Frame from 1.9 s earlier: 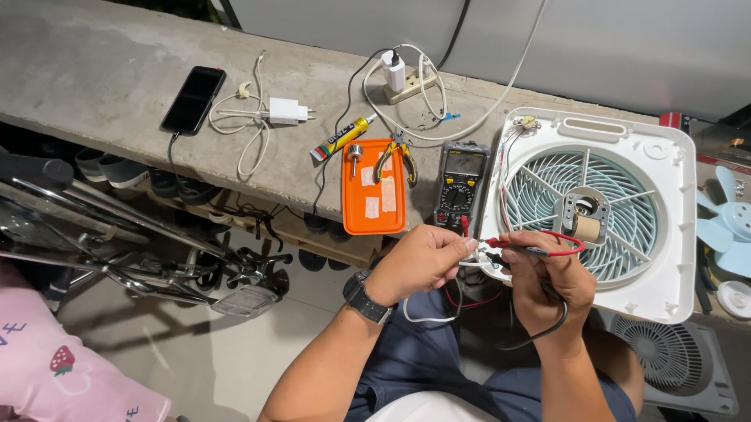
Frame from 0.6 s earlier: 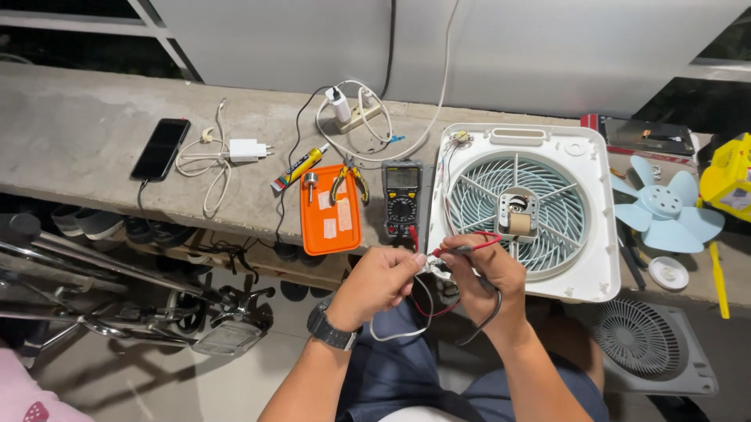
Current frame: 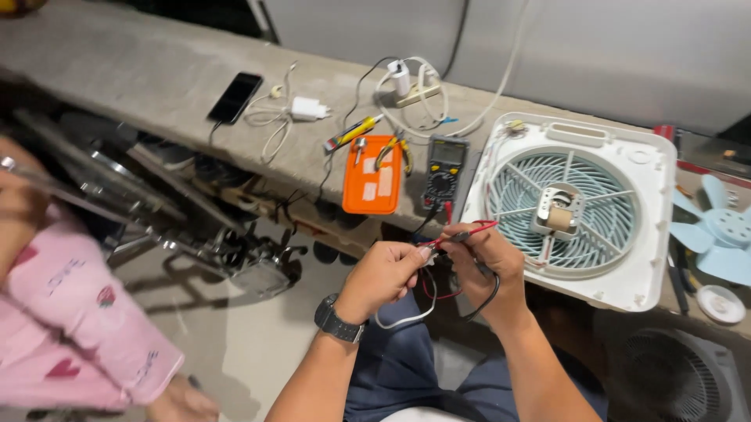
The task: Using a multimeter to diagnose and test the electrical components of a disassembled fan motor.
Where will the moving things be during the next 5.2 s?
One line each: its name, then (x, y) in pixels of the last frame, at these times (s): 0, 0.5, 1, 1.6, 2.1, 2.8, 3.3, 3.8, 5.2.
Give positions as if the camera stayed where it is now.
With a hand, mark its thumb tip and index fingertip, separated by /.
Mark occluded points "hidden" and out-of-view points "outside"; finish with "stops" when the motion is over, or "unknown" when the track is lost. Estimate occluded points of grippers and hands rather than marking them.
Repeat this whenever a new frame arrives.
white power plug with cord: (427, 252) (393, 286) (375, 319) (377, 326) (384, 299) (400, 301) (359, 325) (353, 331) (363, 322)
red and black multimeter probes: (455, 238) (411, 262) (391, 296) (402, 301) (444, 281) (443, 281) (394, 292) (384, 298) (392, 298)
left hand: (424, 249)/(423, 274) (386, 290)/(397, 297) (370, 326)/(383, 325) (373, 332)/(380, 322) (383, 302)/(388, 292) (407, 306)/(393, 292) (370, 331)/(353, 320) (365, 339)/(348, 328) (377, 332)/(365, 311)
right hand: (450, 239)/(446, 231) (403, 271)/(398, 262) (384, 303)/(380, 297) (390, 309)/(388, 298) (435, 289)/(432, 281) (440, 289)/(433, 280) (388, 302)/(384, 294) (379, 306)/(378, 304) (387, 307)/(385, 300)

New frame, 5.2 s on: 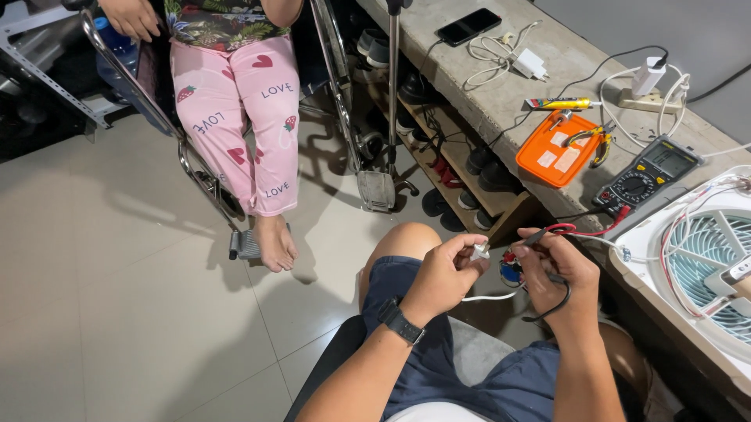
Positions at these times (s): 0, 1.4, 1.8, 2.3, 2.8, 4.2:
white power plug with cord: (479, 251) (476, 261) (495, 259) (542, 267) (549, 257) (489, 242)
red and black multimeter probes: (530, 240) (539, 247) (577, 270) (724, 367) (698, 380) hidden
left hand: (487, 264)/(484, 244) (494, 262)/(494, 268) (528, 256)/(517, 266) (575, 274)/(572, 279) (582, 263)/(577, 269) (514, 240)/(515, 242)
right hand: (520, 245)/(522, 239) (530, 251)/(530, 241) (572, 271)/(568, 260) (722, 371)/(712, 350) (684, 386)/(670, 382) (539, 293)/(544, 289)

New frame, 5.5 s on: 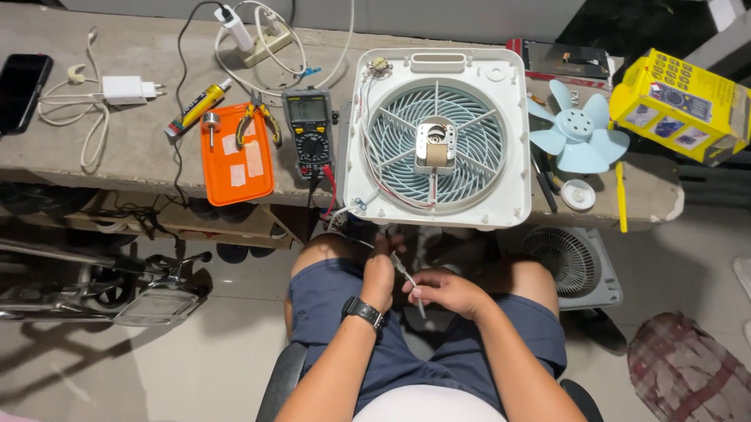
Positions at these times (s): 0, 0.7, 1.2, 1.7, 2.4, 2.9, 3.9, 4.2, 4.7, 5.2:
left hand: (380, 235)/(403, 238) (409, 253)/(409, 248) (399, 241)/(402, 264) (425, 250)/(428, 254) (442, 272)/(442, 269) (443, 272)/(448, 267) (462, 280)/(467, 283) (458, 286)/(457, 273) (420, 262)/(399, 248) (418, 242)/(429, 240)
right hand: (412, 292)/(406, 289) (451, 238)/(453, 232) (448, 244)/(448, 241) (421, 262)/(431, 251) (432, 270)/(430, 258) (436, 265)/(435, 259) (442, 277)/(445, 262) (443, 283)/(450, 265) (457, 284)/(463, 260) (406, 304)/(411, 244)

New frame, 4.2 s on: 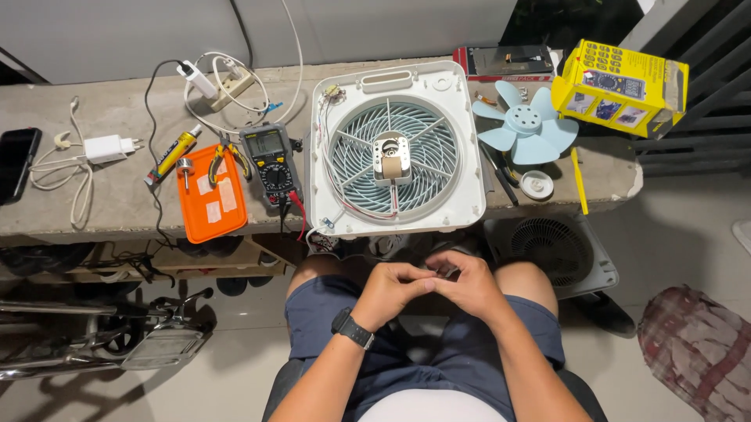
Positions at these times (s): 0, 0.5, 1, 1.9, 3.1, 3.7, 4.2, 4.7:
gray digital multimeter: (271, 165) (271, 165) (271, 165) (271, 165) (258, 158) (237, 156) (232, 161) (232, 161)
left hand: (436, 284)/(434, 272) (399, 266)/(380, 255) (388, 247)/(401, 244) (340, 249)/(367, 281) (281, 176)/(237, 160) (269, 171)/(215, 160) (293, 148)/(301, 141) (287, 133)/(287, 133)
right hand: (424, 284)/(429, 265) (437, 282)/(441, 259) (384, 308)/(385, 250) (370, 310)/(345, 282) (375, 311)/(367, 305) (380, 312)/(371, 304) (378, 308)/(371, 302) (439, 281)/(429, 279)

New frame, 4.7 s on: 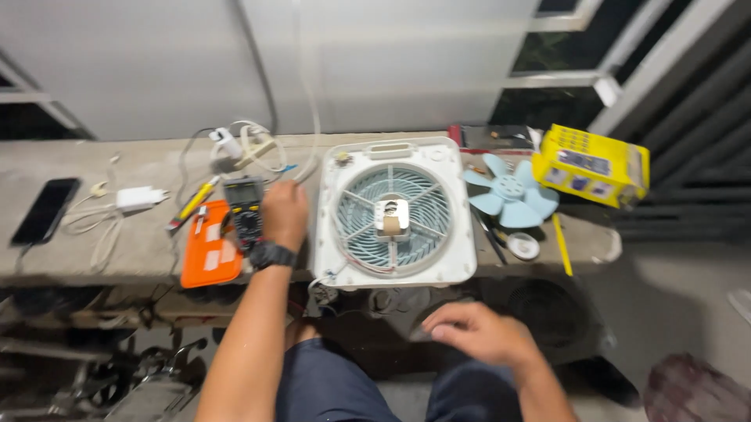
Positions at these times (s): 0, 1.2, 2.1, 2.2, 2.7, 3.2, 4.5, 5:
dark metal motor bearing bracket: hidden (424, 334) (387, 336) (388, 335) (389, 336) (379, 334) stops
yellow toothbrush: (561, 244) (462, 311) (425, 321) (417, 319) (400, 329) (406, 335) (420, 332) (405, 339)
left hand: (299, 190)/(299, 190) (413, 326)/(422, 313) (378, 319)/(384, 324) (379, 318)/(385, 323) (377, 315)/(382, 319) (370, 316)/(376, 319) (371, 311)/(374, 317) (378, 311)/(378, 323)
right hand: (434, 333)/(425, 331) (474, 317)/(459, 306) (436, 326)/(429, 319) (428, 324)/(419, 316) (406, 334)/(397, 327) (410, 338)/(401, 330) (428, 334)/(418, 332) (410, 341)/(401, 339)

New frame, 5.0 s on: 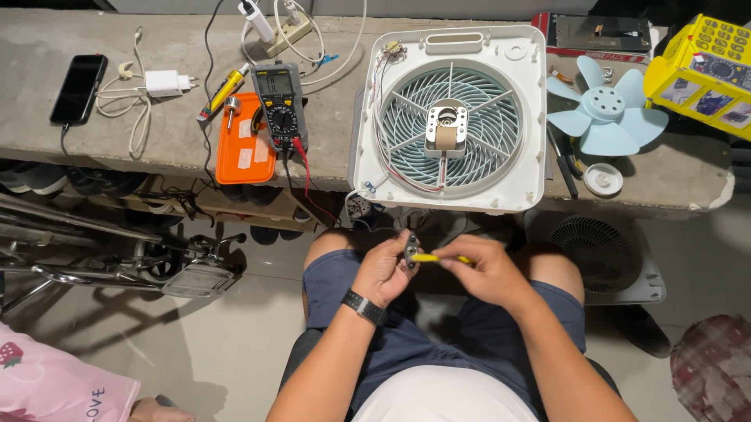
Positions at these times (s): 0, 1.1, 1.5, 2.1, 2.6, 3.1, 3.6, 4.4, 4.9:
yellow toothbrush: (439, 259) (436, 261) (436, 256) (446, 245) (434, 262) (439, 247) (432, 269) (438, 245) (432, 248)
left hand: (411, 228)/(410, 239) (408, 236)/(406, 242) (404, 231)/(403, 236) (411, 232)/(416, 236) (415, 237)/(414, 245) (414, 234)/(410, 237) (410, 233)/(406, 231) (408, 230)/(423, 238) (409, 234)/(428, 239)
right hand: (443, 261)/(434, 258) (446, 263)/(436, 263) (443, 259)/(433, 256) (453, 250)/(445, 246) (439, 263)/(431, 256) (451, 252)/(443, 246) (444, 270)/(436, 269) (445, 249)/(437, 239) (441, 252)/(430, 248)

